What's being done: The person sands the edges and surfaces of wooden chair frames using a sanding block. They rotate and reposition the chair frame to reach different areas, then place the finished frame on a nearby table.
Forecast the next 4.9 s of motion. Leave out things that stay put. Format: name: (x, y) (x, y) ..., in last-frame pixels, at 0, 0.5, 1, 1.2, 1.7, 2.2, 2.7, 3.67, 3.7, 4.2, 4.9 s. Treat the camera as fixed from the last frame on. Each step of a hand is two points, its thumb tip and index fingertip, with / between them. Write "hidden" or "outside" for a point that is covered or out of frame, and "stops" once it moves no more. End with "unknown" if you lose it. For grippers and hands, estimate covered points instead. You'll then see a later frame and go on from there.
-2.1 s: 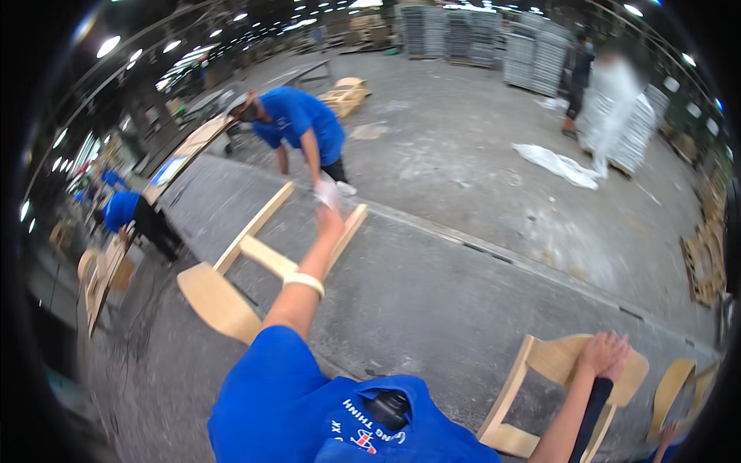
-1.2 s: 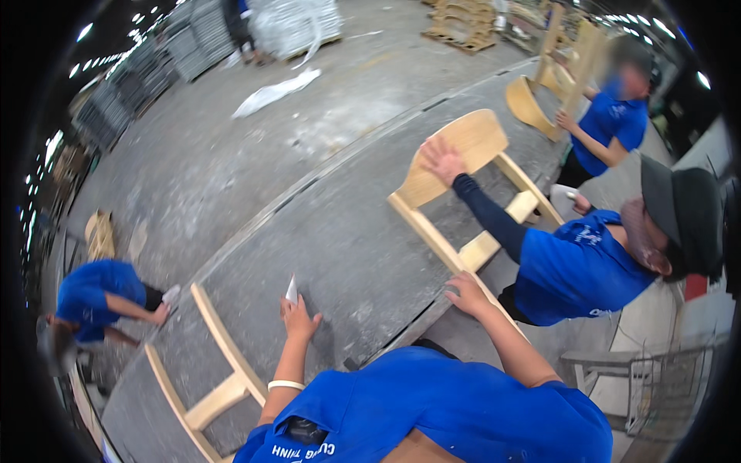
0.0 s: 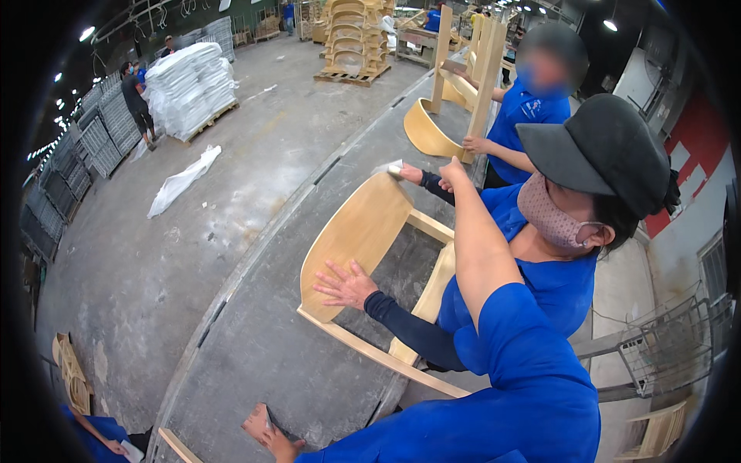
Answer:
wooden chair frame with curved backrest: (179, 448) (179, 448) (179, 448) (179, 448) (179, 448) (179, 448) (179, 448) outside outside outside outside
folded sandpaper sheet: (258, 422) (259, 423) (259, 424) (259, 424) (261, 423) (263, 418) (321, 436) (390, 454) (386, 455) outside hidden
right hand: (444, 171)/(456, 157) (438, 159)/(448, 144) (440, 157)/(448, 145) (435, 155)/(441, 152) (337, 158)/(326, 176) (254, 400)/(273, 411) (341, 441)/(336, 428) (381, 454)/(376, 447) (382, 457)/(377, 450) outside unknown

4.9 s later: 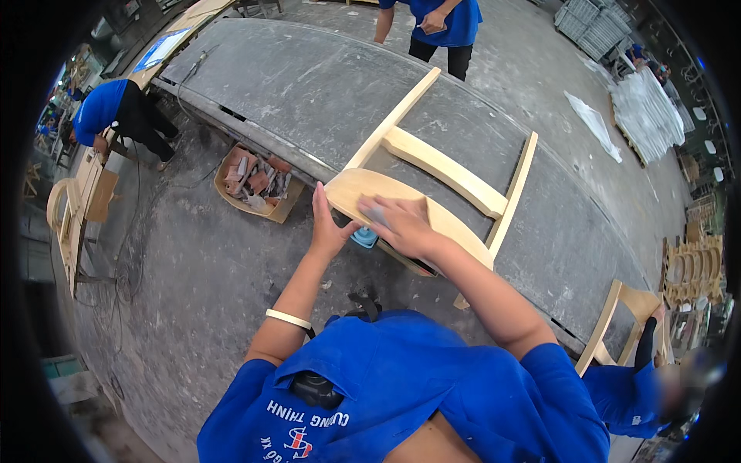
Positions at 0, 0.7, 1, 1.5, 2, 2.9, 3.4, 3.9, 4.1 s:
folded sandpaper sheet: (399, 212) (408, 223) (396, 220) (485, 290) (500, 307) (482, 313) (479, 313) (478, 315) (481, 307)
left hand: (364, 221)/(318, 182) (358, 223)/(333, 186) (355, 219)/(342, 189) (341, 214)/(351, 187) (368, 229)/(397, 207) (376, 225)/(398, 210) (295, 180)/(305, 186) (308, 213)/(306, 199) (324, 219)/(320, 202)
right hand: (376, 227)/(370, 205) (378, 251)/(370, 221) (367, 240)/(360, 217) (470, 296)/(468, 277) (486, 306)/(490, 286) (478, 316)/(478, 315) (495, 312)/(487, 303) (492, 314)/(482, 304) (490, 312)/(478, 298)

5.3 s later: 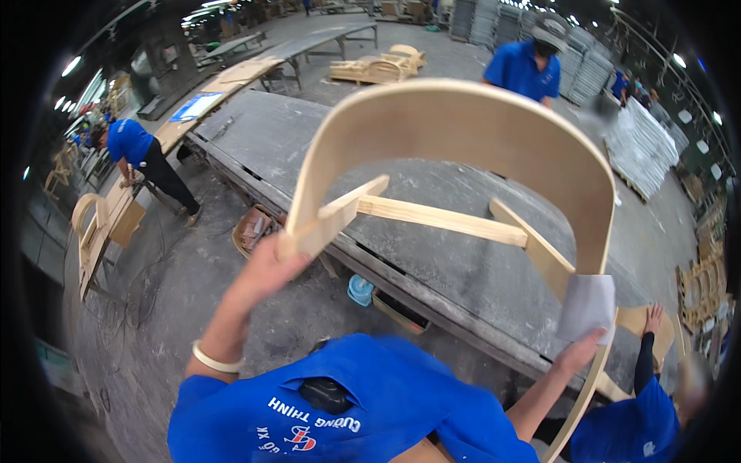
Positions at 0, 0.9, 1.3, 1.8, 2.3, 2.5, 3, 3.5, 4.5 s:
wooden chair frame with curved backrest: (442, 220) (405, 134) (392, 122) (413, 126) (402, 115) (393, 115) (373, 109) (360, 111) (431, 135)
folded sandpaper sheet: (587, 308) (515, 46) (541, 49) (565, 81) (340, 62) (350, 58) (421, 23) (343, 50) (295, 93)
left hand: (305, 261)/(305, 246) (312, 75)/(303, 51) (312, 73)/(305, 48) (314, 62)/(309, 41) (286, 49)/(316, 38) (292, 47)/(318, 36) (292, 49)/(317, 38) (262, 80)/(299, 60) (212, 176)/(255, 114)
right hand: (603, 325)/(596, 318) (494, 38)/(505, 18) (521, 40)/(523, 23) (549, 83)/(558, 71) (374, 44)/(348, 39) (382, 44)/(358, 41) (432, 22)/(432, 17) (343, 72)/(343, 65) (295, 115)/(296, 81)

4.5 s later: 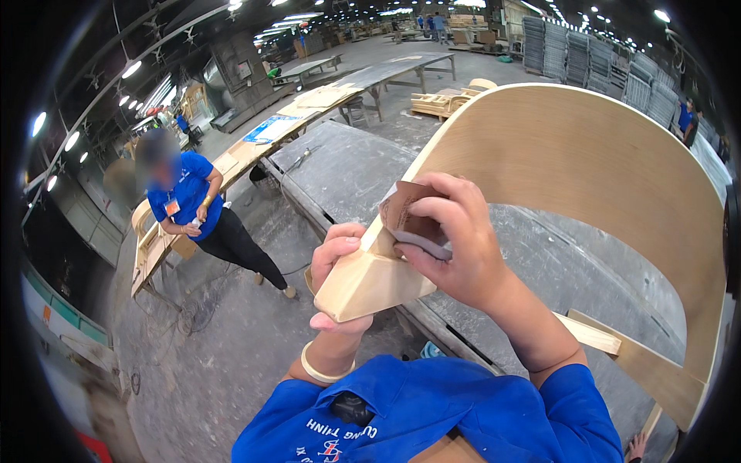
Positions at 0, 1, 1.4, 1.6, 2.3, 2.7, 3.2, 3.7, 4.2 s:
wooden chair frame with curved backrest: (579, 332) (596, 322) (522, 162) (491, 136) (507, 136) (498, 135) (533, 131) (425, 279) (424, 291)
folded sandpaper sheet: (411, 220) (374, 285) (383, 257) (380, 241) (398, 243) (397, 244) (401, 232) (419, 225) (426, 235)
left hand: (301, 335)/(354, 240) (299, 352)/(341, 262) (311, 324)/(352, 238) (311, 301)/(356, 219) (311, 303)/(359, 216) (303, 303)/(354, 212) (303, 295)/(355, 210) (319, 297)/(366, 206) (323, 291)/(365, 201)
right hand: (409, 247)/(415, 208) (392, 286)/(378, 268) (394, 256)/(378, 239) (394, 244)/(374, 225) (411, 243)/(385, 229) (411, 243)/(381, 228) (413, 232)/(391, 221) (432, 231)/(404, 217) (439, 233)/(413, 223)

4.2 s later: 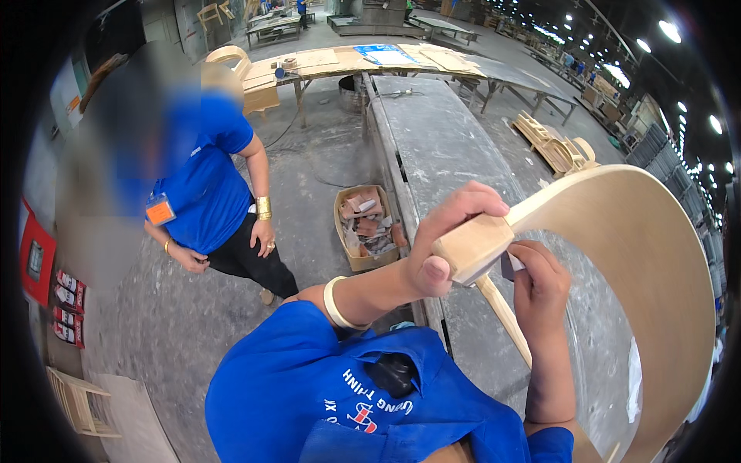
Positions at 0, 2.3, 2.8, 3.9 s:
wooden chair frame with curved backrest: (509, 324) (590, 314) (604, 329) (618, 248)
folded sandpaper sheet: (512, 265) (476, 404) (615, 286) (657, 159)
left hand: (434, 269)/(501, 207) (614, 90)/(624, 102) (626, 100)/(626, 143) (627, 115)/(647, 149)
right hand: (521, 270)/(511, 248) (489, 400)/(500, 403) (584, 254)/(619, 238) (616, 129)/(633, 120)

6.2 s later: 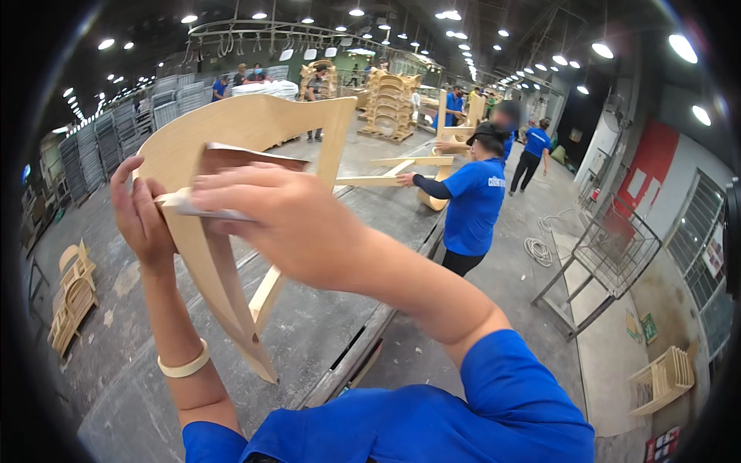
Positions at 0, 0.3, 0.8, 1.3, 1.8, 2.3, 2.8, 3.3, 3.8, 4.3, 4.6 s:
wooden chair frame with curved backrest: (269, 289) (254, 257) (245, 272) (323, 283) (412, 255) (351, 280) (340, 276) (331, 280) (337, 275) stops
folded sandpaper sheet: (237, 174) (548, 163) (432, 238) (545, 158) (442, 123) (461, 138) (485, 145) (469, 129) (468, 124) (471, 125) (483, 127)
left hand: (139, 180)/(142, 156) (128, 159)/(140, 143) (140, 204)/(137, 182) (90, 253)/(103, 217) (149, 257)/(113, 252) (336, 77)/(307, 91) (310, 75)/(284, 90) (300, 73)/(275, 83) stops
right hand: (257, 230)/(234, 211) (530, 148)/(537, 146) (435, 238)/(434, 220) (549, 156)/(556, 140) (449, 127)/(437, 123) (469, 142)/(467, 148) (442, 147)/(441, 147) (431, 141)/(430, 142) (429, 134)/(431, 136) (437, 138)/(440, 136) (453, 142)/(455, 132)

